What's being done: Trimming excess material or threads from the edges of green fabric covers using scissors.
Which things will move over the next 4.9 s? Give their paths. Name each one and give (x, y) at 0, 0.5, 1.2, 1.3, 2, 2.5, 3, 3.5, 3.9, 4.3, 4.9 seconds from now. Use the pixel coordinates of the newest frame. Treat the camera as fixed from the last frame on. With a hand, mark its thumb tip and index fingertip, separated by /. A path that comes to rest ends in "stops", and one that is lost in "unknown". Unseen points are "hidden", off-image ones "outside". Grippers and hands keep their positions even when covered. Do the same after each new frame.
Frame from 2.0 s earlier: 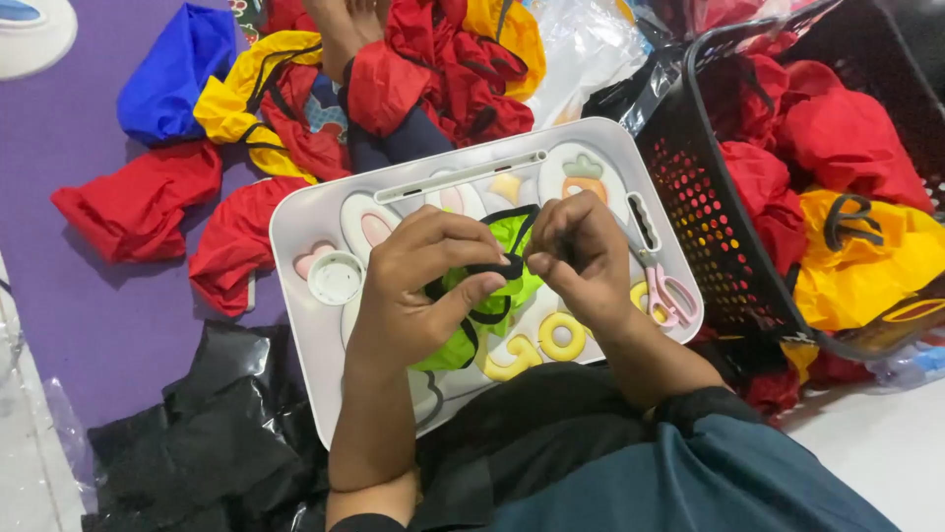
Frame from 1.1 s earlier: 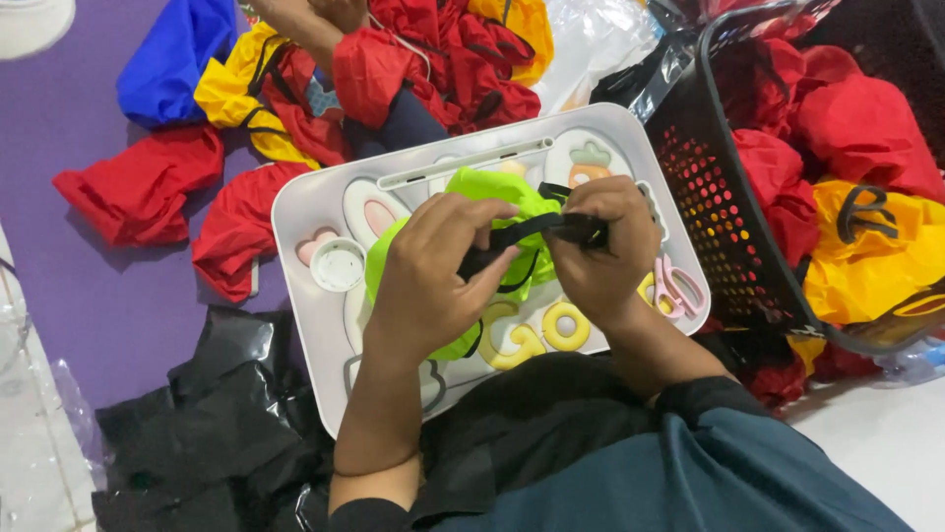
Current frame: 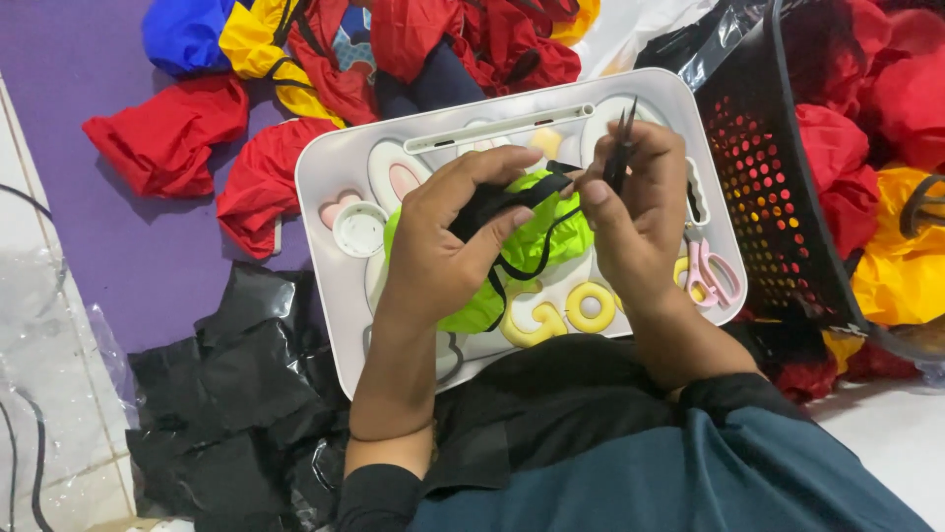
neon green fabric cover with black trim: (487, 244) (477, 240) (488, 243) (483, 243) (435, 235) (414, 262) (432, 268) (449, 263) (451, 258) (441, 260) (444, 251)
black thread snips: (619, 152) (570, 199) (632, 166) (616, 168) (600, 182) (587, 176) (597, 178) (604, 148) (594, 155) (598, 180) (603, 187)
left hand: (530, 208)/(537, 161) (525, 188)/(518, 163) (495, 188)/(507, 151) (489, 188)/(510, 161) (466, 199)/(486, 202) (441, 227)/(462, 231) (447, 242)/(473, 231) (457, 217)/(464, 205) (460, 224)/(461, 203) (461, 223)/(450, 209) (464, 238)/(463, 216)
right hand: (593, 179)/(616, 126) (557, 220)/(574, 172) (662, 193)/(623, 143) (646, 181)/(613, 138) (552, 185)/(552, 185) (537, 195)/(539, 169) (546, 187)/(549, 163) (550, 165)/(549, 131) (545, 174)/(535, 148) (543, 185)/(550, 171) (537, 185)/(548, 176)

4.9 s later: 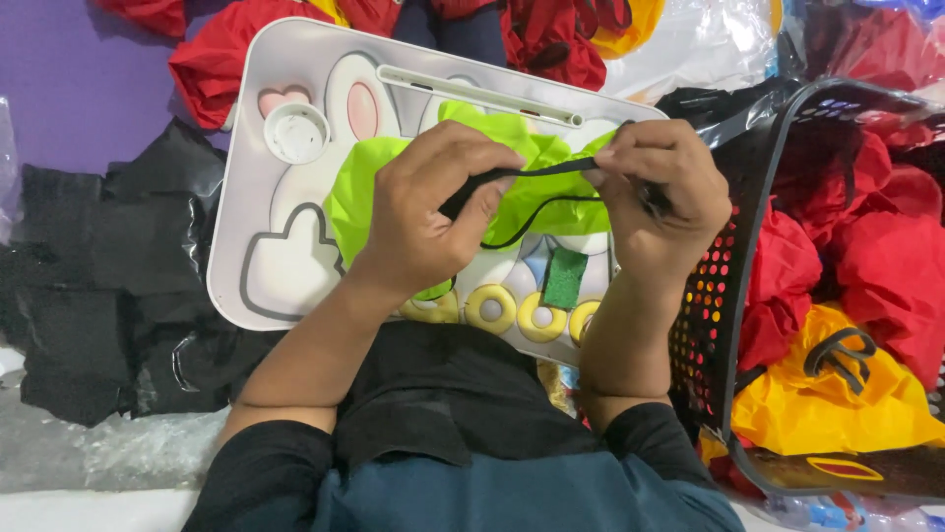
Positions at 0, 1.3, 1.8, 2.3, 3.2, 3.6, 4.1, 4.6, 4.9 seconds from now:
neon green fabric cover with black trim: (470, 195) (455, 215) (451, 224) (472, 145) (465, 202) (488, 220) (465, 213) (456, 211) (423, 188)
black thread snips: (653, 197) (623, 138) (607, 179) (646, 176) (659, 172) (672, 157) (624, 175) (593, 185) (571, 215)
left hand: (500, 190)/(515, 165) (511, 168)/(505, 158) (507, 185)/(505, 178) (448, 141)/(458, 167) (438, 149)/(454, 177) (423, 144)/(434, 181) (499, 179)/(496, 143) (482, 166)/(479, 162) (512, 188)/(506, 158)
right hand: (585, 170)/(608, 163) (615, 153)/(620, 117) (558, 165)/(570, 162) (644, 129)/(642, 140) (607, 162)/(610, 181) (622, 156)/(624, 177) (581, 178)/(581, 178) (557, 182)/(571, 158) (554, 165)/(579, 174)

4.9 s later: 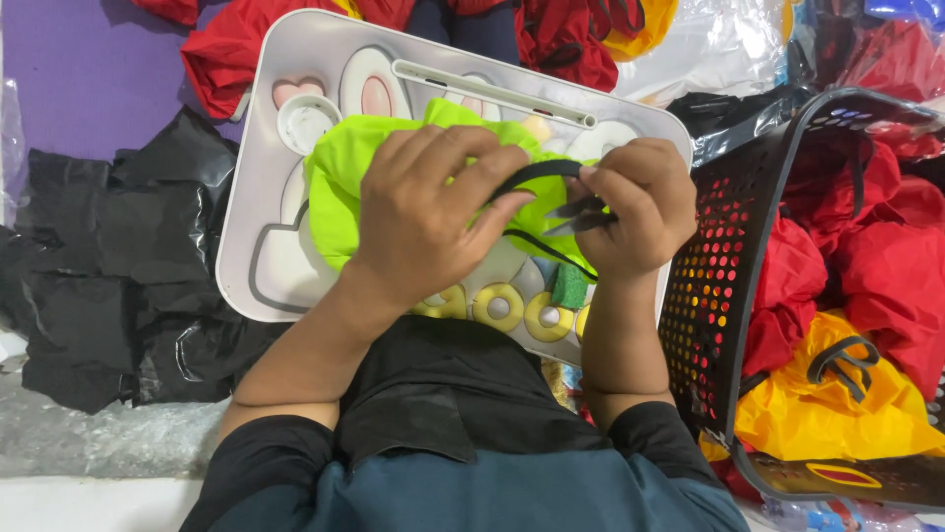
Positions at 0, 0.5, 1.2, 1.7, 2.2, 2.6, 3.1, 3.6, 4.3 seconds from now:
neon green fabric cover with black trim: (436, 185) (446, 180) (428, 178) (415, 173) (418, 175) stops
black thread snips: (582, 216) (608, 204) (600, 160) (575, 167) (607, 174) (619, 179) (600, 151) (550, 176) (617, 157)
left hand: (525, 187)/(520, 157) (532, 211)/(530, 170) (523, 178)/(527, 158) (524, 171)/(523, 153) (526, 209)/(525, 192) (504, 177)/(531, 167) (515, 196)/(525, 179) (511, 190)/(529, 143) (493, 170)/(515, 162)
right hand: (566, 165)/(591, 174) (594, 154)/(623, 167) (581, 160)/(588, 120) (561, 166)/(575, 144) (566, 163)/(577, 149) (585, 160)/(579, 163) (563, 177)/(587, 126) (539, 187)/(559, 145) (631, 165)/(599, 143)

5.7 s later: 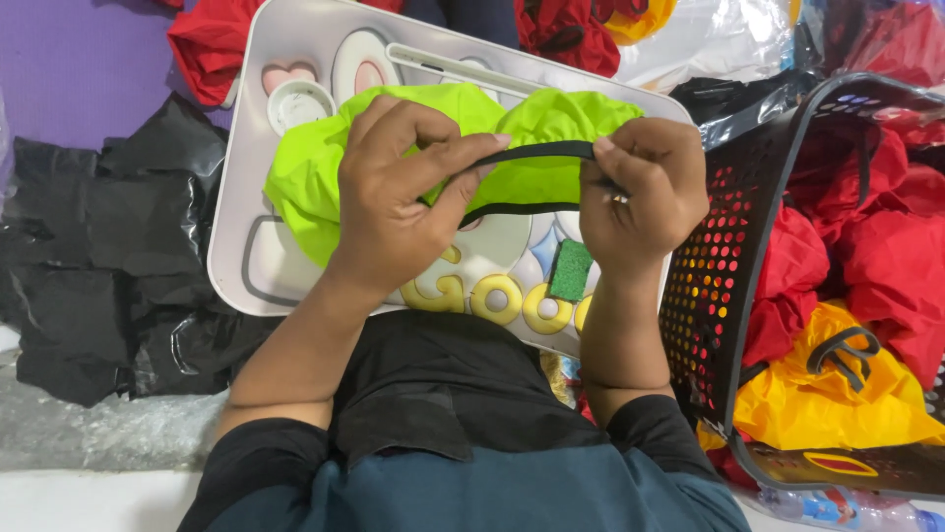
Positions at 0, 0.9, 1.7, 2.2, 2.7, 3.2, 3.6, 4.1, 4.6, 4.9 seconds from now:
neon green fabric cover with black trim: (443, 163) (391, 153) (373, 145) (373, 145) (385, 127) (414, 161) (413, 177) (430, 174) (489, 180) (483, 172)
black thread snips: (611, 189) (574, 187) (516, 165) (518, 165) (593, 196) (623, 170) (613, 178) (634, 157) (631, 203) (636, 215)
left hand: (479, 167)/(500, 148) (480, 155)/(439, 78) (464, 175)/(387, 73) (465, 181)/(386, 86) (434, 158)/(348, 65) (440, 137)/(460, 138) (501, 156)/(522, 158) (479, 142)/(493, 157) (508, 168)/(509, 164) (486, 173)/(481, 206)
right hand: (595, 142)/(603, 156) (516, 159)/(542, 150) (507, 188)/(522, 142) (512, 184)/(517, 150) (526, 182)/(583, 159) (597, 122)/(582, 125) (554, 161)/(554, 154) (633, 110)/(602, 105) (601, 140)/(632, 136) (631, 145)/(650, 156)

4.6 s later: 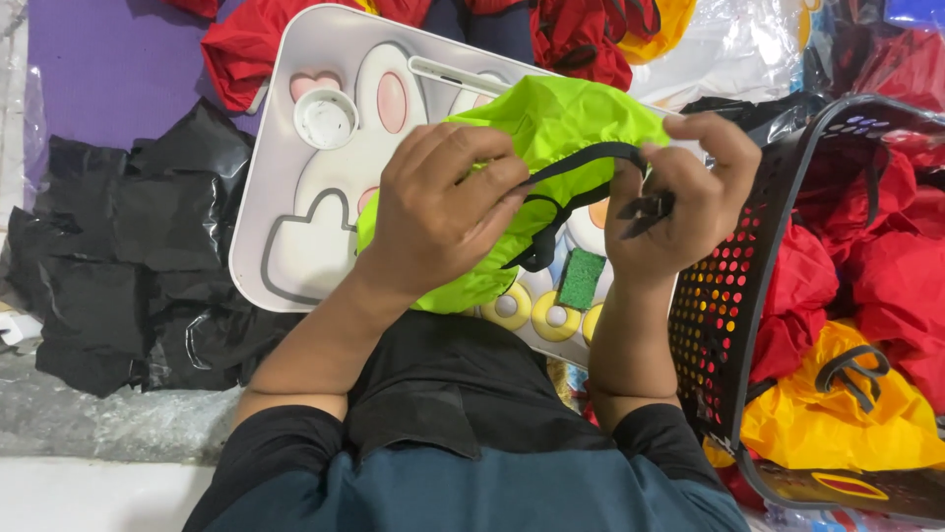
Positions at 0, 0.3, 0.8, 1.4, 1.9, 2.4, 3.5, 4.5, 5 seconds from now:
neon green fabric cover with black trim: (509, 185) (504, 177) (490, 187) (472, 204) (481, 212) (475, 218) (501, 214) (481, 209) (474, 202)
black thread snips: (647, 211) (651, 223) (659, 209) (636, 172) (678, 114) (585, 144) (663, 159) (647, 179) (577, 182)
left hand: (528, 174)/(529, 170) (508, 178)/(501, 209) (522, 182)/(546, 162) (526, 209)/(527, 217) (520, 182)/(517, 160) (526, 169)/(516, 134) (525, 196)/(538, 190) (539, 195)/(543, 147) (528, 183)/(550, 136)
right hand: (619, 149)/(649, 147) (648, 155)/(666, 167) (636, 159)/(627, 149) (590, 151)/(576, 153) (652, 144)/(681, 83) (582, 174)/(587, 123) (631, 171)/(647, 137) (614, 189)/(646, 134) (561, 189)/(599, 160)

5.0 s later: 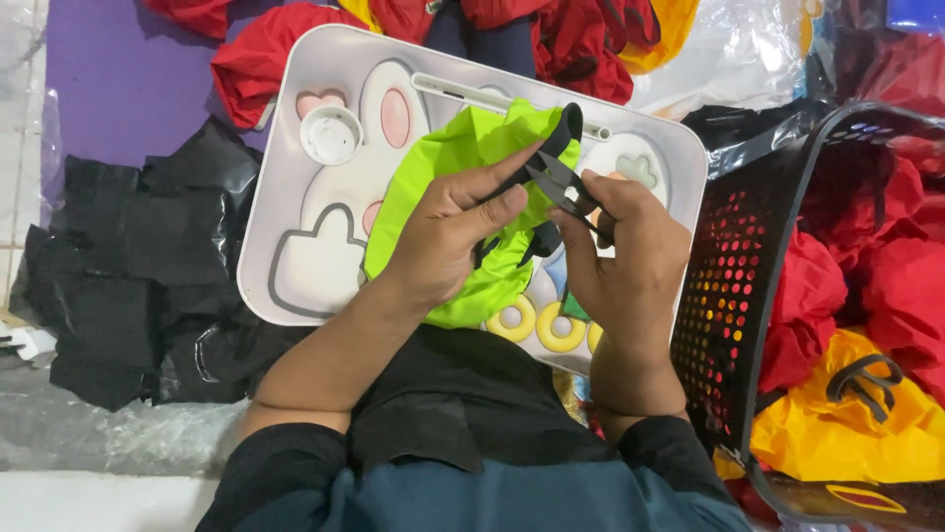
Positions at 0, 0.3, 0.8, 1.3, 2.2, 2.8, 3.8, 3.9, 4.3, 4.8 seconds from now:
neon green fabric cover with black trim: (470, 214) (471, 211) (474, 206) (485, 220) (474, 218) (467, 216) (489, 230) (489, 231) (487, 225) (486, 223)
black thread snips: (570, 192) (570, 198) (592, 187) (626, 178) (632, 152) (561, 195) (598, 201) (608, 198) (609, 192) (591, 189)
left hand: (521, 194)/(542, 148) (522, 201)/(539, 151) (519, 201)/(541, 157) (499, 200)/(520, 180) (530, 204)/(547, 179) (529, 194)/(544, 160) (486, 222)/(509, 185) (504, 234)/(509, 192) (523, 208)/(524, 185) (516, 184)/(524, 157)
right hand: (554, 199)/(590, 171) (557, 195)/(582, 173) (579, 187)/(604, 167) (587, 183)/(594, 178) (611, 172)/(636, 125) (553, 196)/(566, 171) (564, 226)/(593, 182) (573, 219)/(598, 177) (586, 205)/(595, 169) (569, 203)/(595, 162)

